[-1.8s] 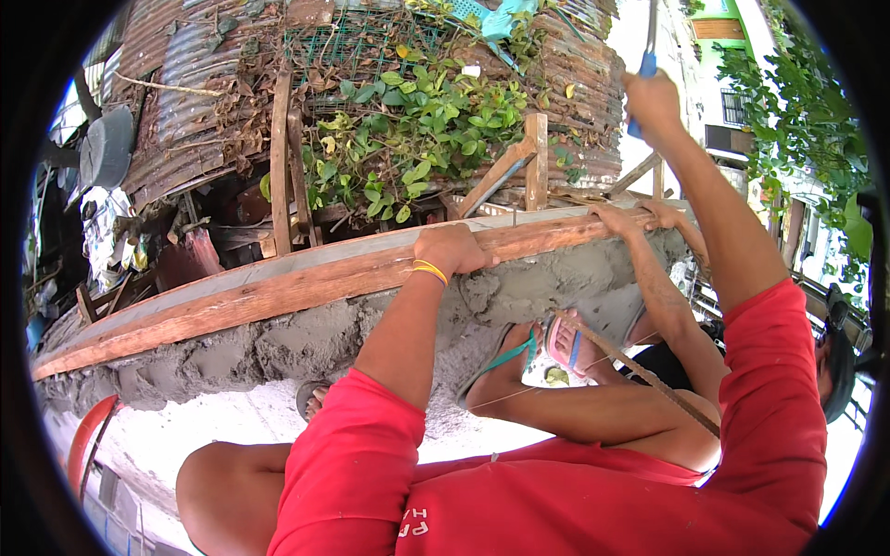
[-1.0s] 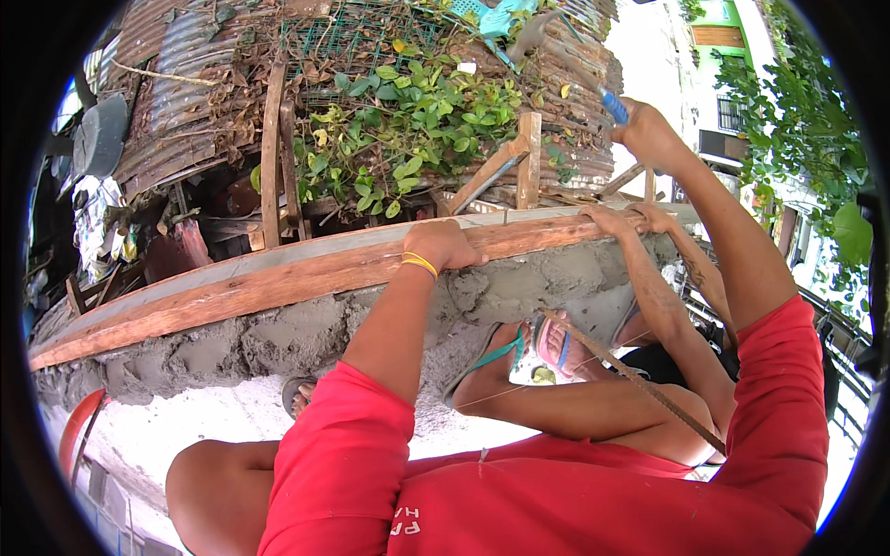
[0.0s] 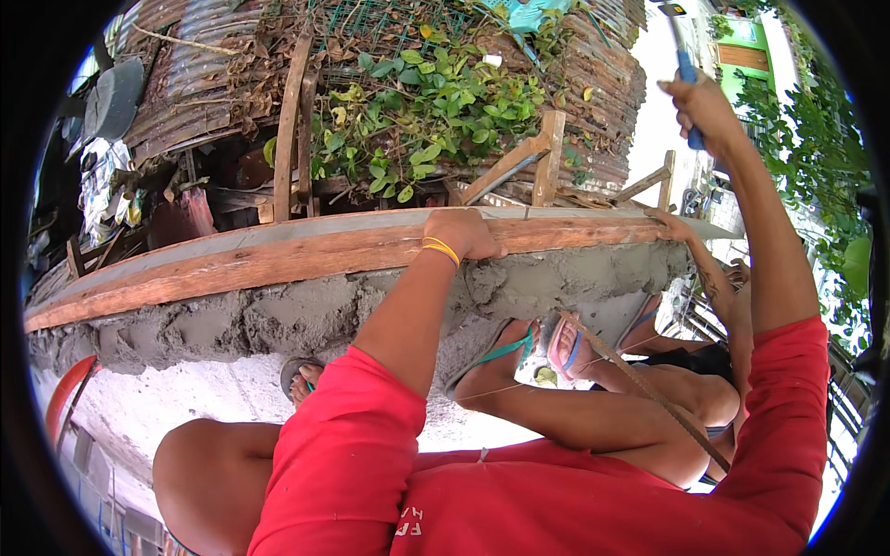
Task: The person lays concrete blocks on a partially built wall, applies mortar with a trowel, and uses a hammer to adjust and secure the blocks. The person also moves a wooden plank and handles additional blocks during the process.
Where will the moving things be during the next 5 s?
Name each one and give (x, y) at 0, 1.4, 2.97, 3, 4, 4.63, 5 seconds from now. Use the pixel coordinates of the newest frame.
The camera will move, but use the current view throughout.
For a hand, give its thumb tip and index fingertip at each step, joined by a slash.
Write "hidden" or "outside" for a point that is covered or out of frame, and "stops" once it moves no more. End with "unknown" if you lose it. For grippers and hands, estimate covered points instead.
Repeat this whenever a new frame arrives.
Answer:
claw hammer with blue handle: (683, 58) (691, 56) (588, 164) (595, 149) (506, 130) (456, 158) (431, 183)
long wooden plank: (348, 252) (347, 250) (339, 250) (338, 250) (229, 248) (237, 238) (228, 235)
left hand: (503, 256)/(468, 237) (503, 253)/(471, 235) (499, 249)/(460, 240) (499, 249)/(460, 240) (464, 240)/(448, 226) (194, 261)/(189, 250) (202, 263)/(190, 253)
right hand: (666, 97)/(668, 94) (646, 114)/(652, 115) (631, 206)/(632, 201) (627, 196)/(632, 194) (553, 175)/(556, 159) (499, 196)/(508, 185) (472, 221)/(481, 203)

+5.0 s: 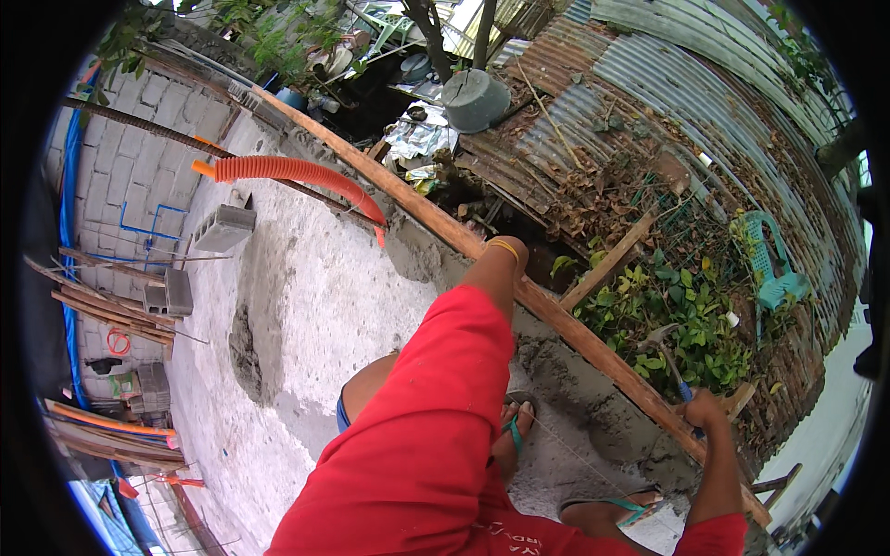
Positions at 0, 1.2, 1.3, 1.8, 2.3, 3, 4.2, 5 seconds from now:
claw hammer with blue handle: (676, 374) (680, 381) (675, 389) (671, 467) outside (287, 555) (182, 199) (224, 220)
long wooden plank: (521, 288) (489, 259) (477, 249) (491, 269) (491, 269) (491, 269) (491, 269) (423, 209)
left hand: (518, 286)/(509, 271) (607, 342)/(595, 329) (587, 357)/(576, 342) (472, 504)/(478, 486) outside outside (172, 198)/(173, 215) (207, 217)/(206, 224)
right hand: (679, 411)/(689, 406) (670, 428)/(680, 424) (665, 438)/(678, 434) (635, 527)/(648, 529) outside outside (260, 137)/(267, 147) (360, 161)/(373, 161)

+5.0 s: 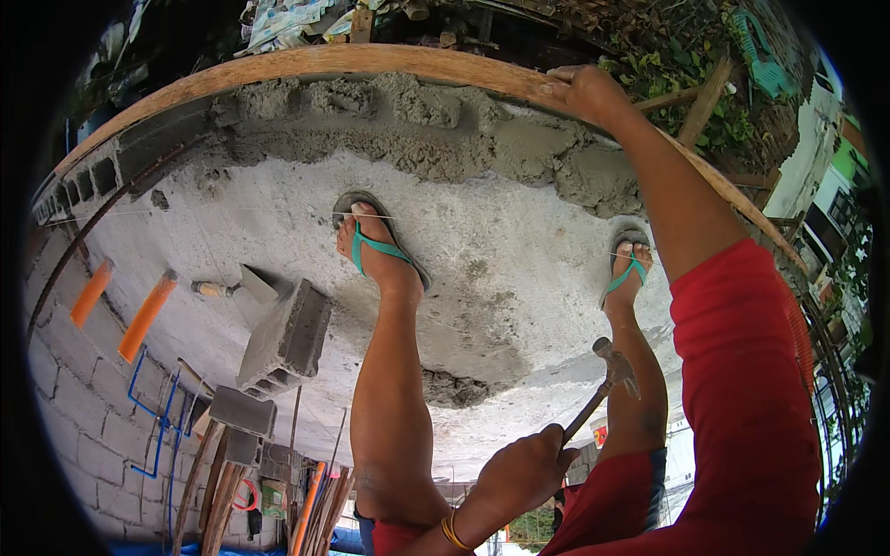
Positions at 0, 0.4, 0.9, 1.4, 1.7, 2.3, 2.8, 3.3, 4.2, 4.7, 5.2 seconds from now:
claw hammer with blue handle: (584, 414) (569, 396) (544, 389) (483, 332) (495, 323) (585, 347) (636, 346) (628, 379) (631, 467) (648, 458) (638, 394)
long wooden plank: (508, 79) (498, 82) (514, 87) (562, 143) stops
left hand: (576, 451)/(549, 450) (566, 442)/(539, 441) (557, 441)/(530, 438) (557, 419)/(532, 423) (580, 416)/(556, 421) (598, 471)/(592, 447) (550, 459)/(541, 417) outside/(529, 537) (466, 379)/(447, 375) (558, 396)/(545, 388) (558, 486)/(565, 474)
right hand: (546, 89)/(551, 75) (541, 91)/(551, 79) (535, 97)/(548, 77) (660, 263)/(648, 244) (639, 422)/(623, 416) (540, 490)/(552, 459) (612, 476)/(612, 472) (579, 519)/(585, 507) (640, 499)/(653, 493) (656, 489)/(668, 483) (636, 483)/(649, 472)

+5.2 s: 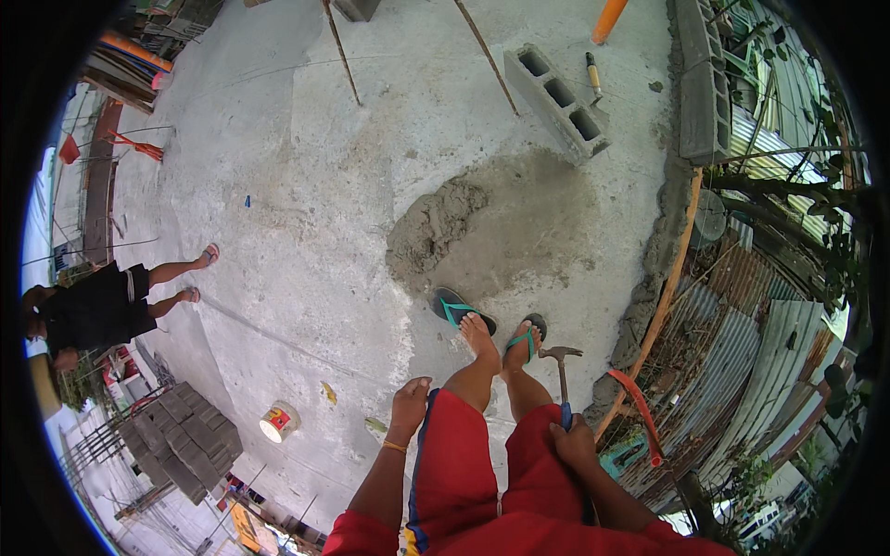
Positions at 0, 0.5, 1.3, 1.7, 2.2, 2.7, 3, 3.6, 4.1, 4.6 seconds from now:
claw hammer with blue handle: (565, 389) (569, 377) (421, 204) (352, 148) stops
trowel with wooden handle: (595, 83) (595, 83) (595, 83) (595, 83) (595, 83) (595, 83) (598, 89) (643, 133) (631, 176) (652, 230)
left hand: (425, 381)/(430, 382) (386, 406)/(380, 394) (336, 415)/(341, 413) (344, 368)/(348, 366) (479, 250)/(477, 244) (621, 208)/(618, 203) (603, 201)/(594, 201) (583, 151)/(574, 143) (550, 122)/(537, 108) (558, 105)/(544, 102)
right hand: (555, 425)/(570, 425) (556, 403)/(563, 409) (390, 274)/(387, 279) (424, 374)/(430, 373) (600, 314)/(594, 321) (635, 167)/(628, 171) (613, 86)/(605, 93) (654, 111)/(659, 118) (643, 162)/(644, 181) (662, 212)/(659, 231)

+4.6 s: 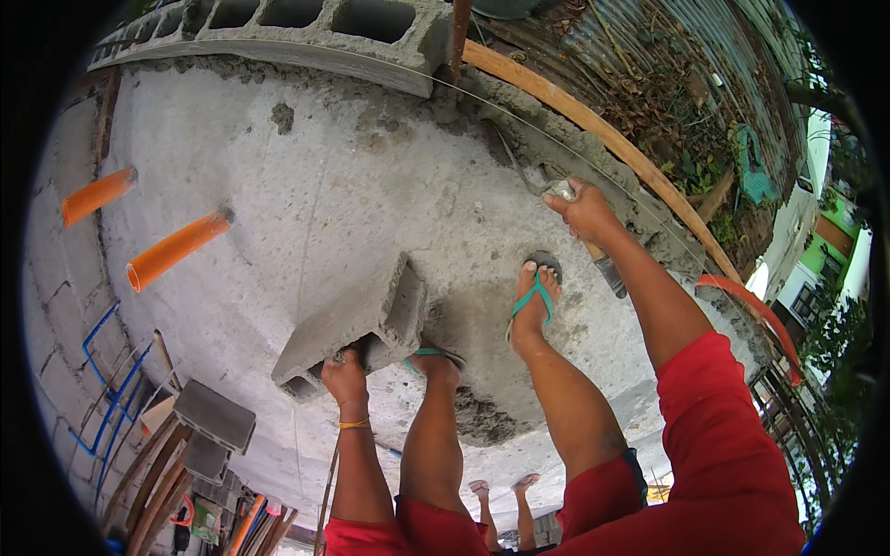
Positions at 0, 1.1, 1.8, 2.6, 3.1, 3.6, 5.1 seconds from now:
trowel with wooden handle: (560, 195) (632, 424) (536, 288) (425, 264) (419, 243) (358, 214) (373, 205)
gray hollow concrete block: (353, 328) (335, 298) stops
gray hollow concrete block: (327, 35) (327, 35) (327, 35) (327, 35) (327, 35) outside (314, 61)
left hand: (352, 348)/(350, 357) (305, 422)/(302, 410) (139, 301)/(119, 290) (117, 188)/(130, 187) (211, 48)/(222, 70) (225, 37)/(230, 54) (234, 43)/(235, 42)
right hand: (544, 198)/(567, 184) (606, 435)/(630, 420) (501, 291)/(528, 285) (382, 252)/(398, 260) (384, 228)/(396, 237) (349, 196)/(371, 192) (388, 32)/(382, 18)

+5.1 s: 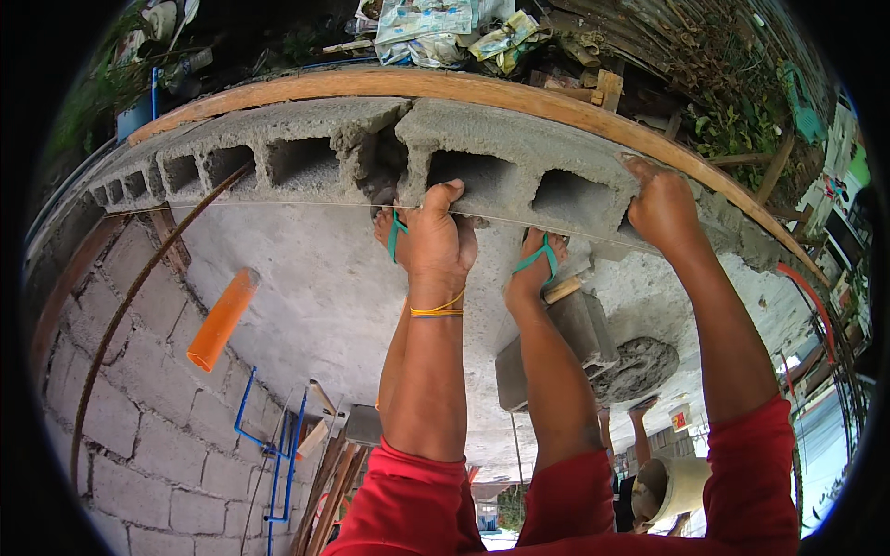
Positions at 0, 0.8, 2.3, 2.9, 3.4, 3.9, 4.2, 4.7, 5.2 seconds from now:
gray hollow concrete block: (535, 177) (540, 171) (577, 163) (572, 169) (573, 172) (570, 170) (565, 171) stops
left hand: (453, 182)/(446, 173) (457, 188)/(451, 138) (539, 163)/(547, 107) (536, 169)/(547, 116) (539, 169)/(546, 118) (544, 160)/(547, 108) (541, 162)/(542, 109) (451, 127)/(426, 92) (444, 129)/(404, 111)
right hand: (643, 194)/(624, 160) (636, 191)/(626, 144) (586, 294)/(575, 316) (653, 266)/(624, 287) (512, 336)/(506, 353) (441, 351)/(441, 344) (466, 357)/(459, 358) (465, 377)/(459, 380) (496, 343)/(501, 340)

